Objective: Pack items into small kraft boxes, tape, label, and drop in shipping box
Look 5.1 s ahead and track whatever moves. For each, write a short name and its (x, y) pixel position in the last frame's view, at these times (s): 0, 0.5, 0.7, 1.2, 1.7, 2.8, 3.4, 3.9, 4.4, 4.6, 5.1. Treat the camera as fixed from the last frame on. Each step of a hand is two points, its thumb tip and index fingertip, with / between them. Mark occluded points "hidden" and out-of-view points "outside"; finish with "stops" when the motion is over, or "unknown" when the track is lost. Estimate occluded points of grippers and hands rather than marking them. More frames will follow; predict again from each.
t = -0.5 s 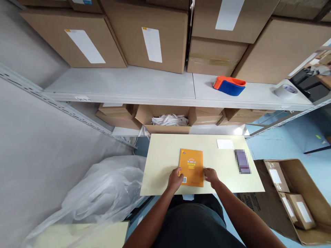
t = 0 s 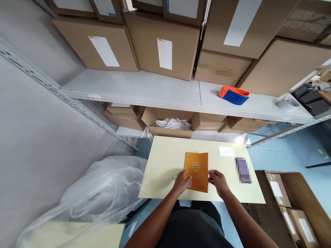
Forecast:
orange book: (196, 172) (196, 172) (202, 171) (192, 171) (193, 171) (175, 161) (162, 152) stops
orange and blue tape dispenser: (234, 95) (234, 95) (234, 95) (234, 95) (234, 95) (234, 95) (234, 95) (234, 95) (234, 95) (234, 95) (238, 104)
left hand: (189, 177)/(189, 171) (191, 181)/(188, 170) (194, 176)/(193, 170) (183, 177)/(182, 171) (185, 195)/(187, 177) (164, 178)/(168, 166) (158, 168)/(155, 157) (162, 170)/(159, 160) (175, 178)/(173, 167) (175, 177)/(174, 166) (180, 177)/(178, 170)

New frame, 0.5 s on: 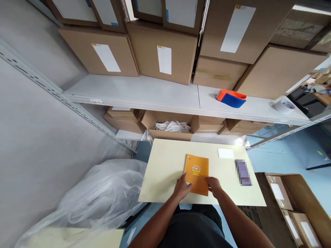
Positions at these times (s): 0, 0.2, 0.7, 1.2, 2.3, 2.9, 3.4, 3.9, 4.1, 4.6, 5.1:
orange book: (197, 175) (203, 174) (193, 174) (193, 174) (175, 164) (162, 155) stops
orange and blue tape dispenser: (232, 99) (232, 99) (232, 99) (232, 99) (232, 99) (232, 99) (232, 99) (232, 99) (232, 99) (236, 107) (224, 171)
left hand: (191, 185)/(188, 174) (195, 179)/(194, 173) (184, 180)/(183, 174) (186, 199)/(188, 181) (165, 181)/(168, 169) (158, 171)/(155, 160) (162, 173)/(159, 163) (175, 182)/(174, 170) (176, 181)/(174, 169) (181, 180)/(178, 173) (179, 179)/(179, 168)

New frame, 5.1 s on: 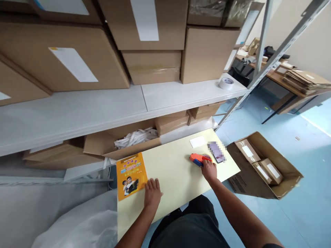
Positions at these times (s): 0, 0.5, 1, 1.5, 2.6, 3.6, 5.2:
orange and blue tape dispenser: (201, 160) (203, 161) (204, 161) (207, 164) stops
left hand: (161, 191)/(158, 179) (178, 209)/(179, 197) (181, 196)/(181, 189) (179, 195)/(179, 188) outside outside outside
right hand: (203, 166)/(201, 162) (206, 168)/(204, 163) (208, 171)/(205, 167) (202, 172)/(198, 171) (136, 237)/(131, 235) outside/(108, 247) outside

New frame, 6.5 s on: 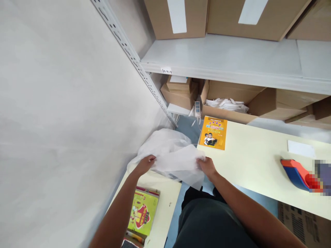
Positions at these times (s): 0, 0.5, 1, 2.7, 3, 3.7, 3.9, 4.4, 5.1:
white foam wrap sheet: (179, 164) (178, 172) (175, 171) (174, 180) (179, 176) (182, 175) (180, 177) (205, 176) (312, 187)
white foam wrap sheet: hidden hidden hidden hidden (147, 176) (140, 179) (129, 192) (136, 185) (246, 182)
right hand: (197, 160)/(197, 161) (193, 170)/(194, 171) (190, 171)/(189, 171) (195, 184)/(192, 187) (201, 178)/(197, 180) (199, 172)/(195, 170) (196, 169)/(192, 171) unknown

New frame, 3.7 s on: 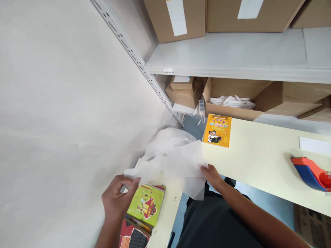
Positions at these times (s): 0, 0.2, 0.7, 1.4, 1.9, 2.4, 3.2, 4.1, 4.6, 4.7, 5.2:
white foam wrap sheet: (182, 167) (180, 169) (203, 168) (318, 181) (274, 174) (286, 172) (302, 179) (262, 169) (259, 169) (259, 169) (264, 174)
white foam wrap sheet: (145, 171) (134, 180) (140, 174) (234, 171) (222, 158) (216, 151) (207, 152) (179, 167) (186, 156) (187, 156) (158, 167)
left hand: (135, 180)/(131, 187) (126, 192)/(123, 192) (127, 180)/(121, 168) (234, 156)/(225, 138) unknown

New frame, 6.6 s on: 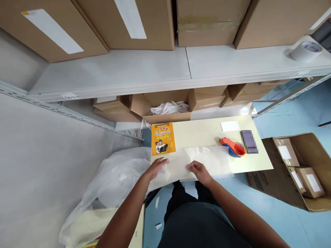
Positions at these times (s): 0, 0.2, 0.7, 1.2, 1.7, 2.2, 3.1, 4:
orange book: (163, 138) (163, 138) (163, 138) (155, 137) (151, 143) (209, 164) stops
left hand: (168, 159)/(169, 161) (168, 156)/(167, 157) (162, 148)/(155, 145) (147, 140)/(144, 140) (145, 152)/(139, 149) (206, 157)/(202, 155) (201, 154)/(202, 151) (199, 155)/(201, 148)
right hand: (187, 165)/(191, 169) (188, 160)/(189, 165) (189, 170)/(191, 176) (189, 170)/(189, 176) (201, 172)/(199, 172) (235, 163)/(233, 161) (228, 161)/(227, 162) (223, 163)/(225, 163)

